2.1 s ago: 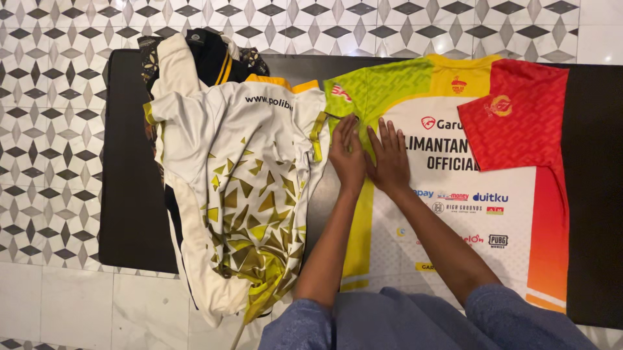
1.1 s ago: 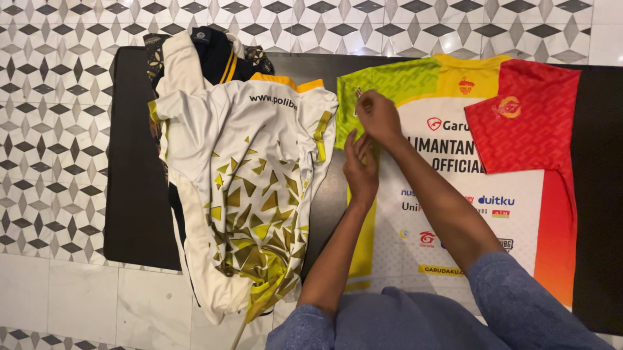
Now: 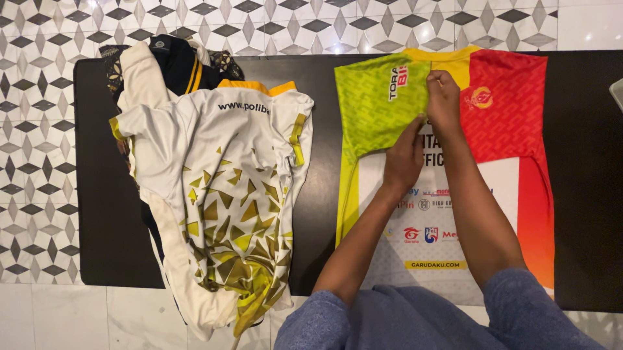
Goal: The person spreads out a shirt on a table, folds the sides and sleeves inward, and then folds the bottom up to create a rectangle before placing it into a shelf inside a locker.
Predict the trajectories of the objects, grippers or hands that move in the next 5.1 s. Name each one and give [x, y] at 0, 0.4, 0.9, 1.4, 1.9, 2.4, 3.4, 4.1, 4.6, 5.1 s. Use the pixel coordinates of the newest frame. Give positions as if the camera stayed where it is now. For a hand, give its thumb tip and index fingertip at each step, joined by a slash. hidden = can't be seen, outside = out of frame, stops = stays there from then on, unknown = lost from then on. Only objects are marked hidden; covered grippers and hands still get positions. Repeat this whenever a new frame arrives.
white sponsor jersey with green and red sleeves: [443, 175] [445, 177] [447, 184] [445, 182] [445, 178] [446, 173] [455, 182] [468, 191] [455, 184] [462, 196]
left hand: [420, 138]/[421, 117] [385, 154]/[380, 131] [383, 164]/[375, 139] [376, 162]/[379, 146] [378, 163]/[381, 147] [378, 160]/[381, 144] [363, 286]/[351, 266] [361, 300]/[352, 289] [347, 288]/[343, 285] [389, 290]/[374, 272]
right hand: [431, 77]/[426, 77] [401, 113]/[406, 96] [412, 137]/[431, 111] [401, 137]/[404, 117] [379, 111]/[386, 84] [352, 98]/[355, 67] [421, 278]/[426, 252] [517, 285]/[527, 273] [550, 265]/[561, 263] [488, 283]/[502, 262]

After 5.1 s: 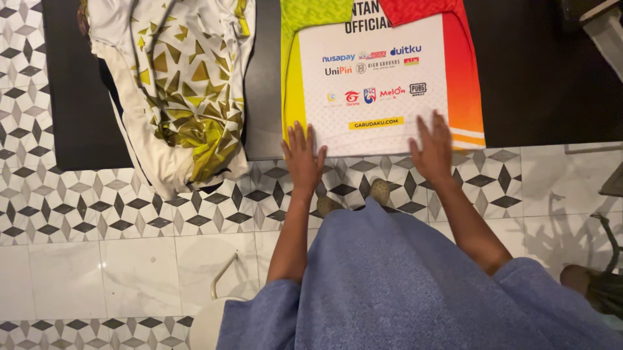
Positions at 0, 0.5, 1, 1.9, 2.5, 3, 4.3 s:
white sponsor jersey with green and red sleeves: [377, 42] [375, 33] [373, 45] [380, 36] [377, 55] [372, 51] [369, 34]
left hand: [323, 147]/[307, 127] [327, 135]/[311, 112] [331, 65]/[317, 38] [329, 102]/[315, 78] [318, 156]/[302, 135] [310, 138]/[291, 119] [301, 73]/[285, 55]
right hand: [414, 139]/[424, 117] [397, 121]/[406, 102] [387, 50]/[400, 21] [388, 89]/[404, 60] [396, 141]/[409, 115] [371, 120]/[382, 95] [302, 3]/outside

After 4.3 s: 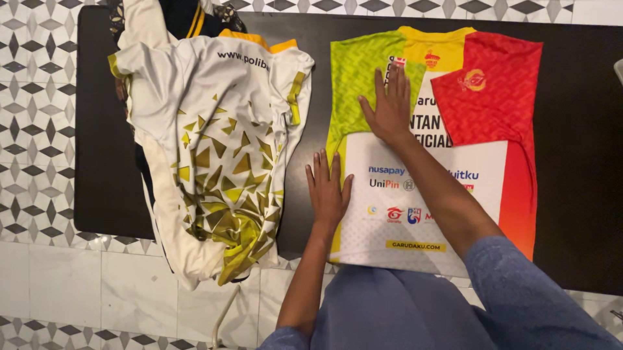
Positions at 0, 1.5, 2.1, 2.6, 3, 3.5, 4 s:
white sponsor jersey with green and red sleeves: [432, 152] [461, 148] [464, 151] [467, 148] [472, 145] stops
left hand: [350, 177]/[336, 155] [413, 195]/[404, 175] [437, 193]/[431, 178] [435, 167]/[427, 138] stops
right hand: [360, 99]/[376, 70] [416, 61]/[418, 60] [432, 70]/[441, 61] [441, 46]/[455, 26] [412, 36]/[419, 26] [394, 32]/[403, 32] [400, 45]/[406, 22]

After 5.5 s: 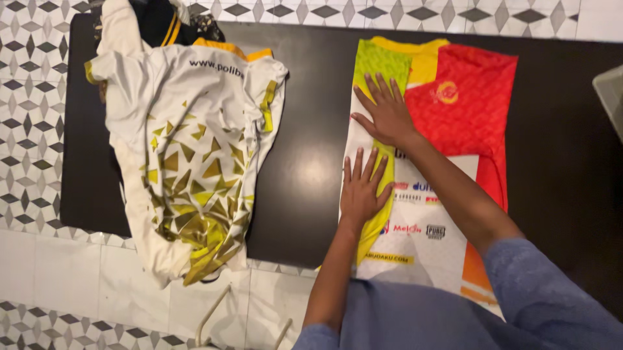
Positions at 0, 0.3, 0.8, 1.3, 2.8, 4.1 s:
white sponsor jersey with green and red sleeves: [425, 168] [431, 172] [432, 184] [435, 198] [423, 178] [422, 177]
left hand: [391, 183]/[384, 156] [392, 195]/[382, 168] [355, 284]/[347, 267] [364, 297]/[361, 283] [345, 276]/[341, 268] [385, 208]/[376, 183]
right hand: [353, 116]/[356, 85] [365, 166]/[363, 142] [367, 262]/[365, 239] [379, 268]/[378, 254] [391, 289]/[403, 267] [412, 207]/[426, 180]

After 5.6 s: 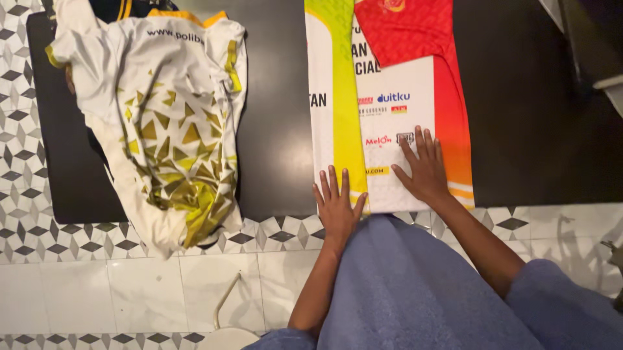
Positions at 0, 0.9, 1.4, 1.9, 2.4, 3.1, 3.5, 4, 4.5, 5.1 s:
white sponsor jersey with green and red sleeves: [386, 84] [381, 89] [377, 100] [378, 99] [375, 94] [379, 96] [380, 98] [380, 103] [376, 98] [364, 90]
left hand: [364, 192]/[343, 169] [371, 191]/[347, 166] [390, 128]/[371, 102] [394, 99]/[381, 73] [392, 91]/[378, 64] [467, 119]/[462, 92] [467, 114]/[459, 103] [463, 116]/[458, 108] [441, 113]/[438, 98] [382, 109]/[373, 98]
right hand: [393, 167]/[401, 135] [399, 174]/[406, 148] [406, 101]/[411, 79] [412, 51]/[418, 27] [392, 22]/outside [440, 13]/outside [438, 15]/[450, 6] [439, 25]/[450, 20] [432, 11]/outside [369, 11]/outside

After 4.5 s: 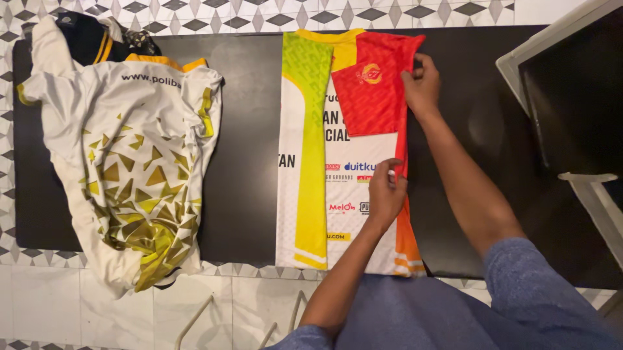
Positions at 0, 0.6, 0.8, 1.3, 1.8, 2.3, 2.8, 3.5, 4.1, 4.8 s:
white sponsor jersey with green and red sleeves: [345, 152] [331, 145] [331, 144] [325, 145] [326, 141] [326, 143] stops
left hand: [402, 177]/[400, 162] [346, 167]/[338, 155] [343, 167]/[335, 155] [346, 151]/[336, 127] [341, 152]/[335, 126] stops
right hand: [404, 72]/[413, 57] [342, 69]/[346, 46] [337, 73]/[341, 51] [341, 77]/[343, 59] [325, 62]/[335, 54] [321, 58]/[329, 51] [323, 53]/[329, 52] [325, 48]/[330, 50] [324, 49]/[329, 50] [331, 65]/[336, 36]

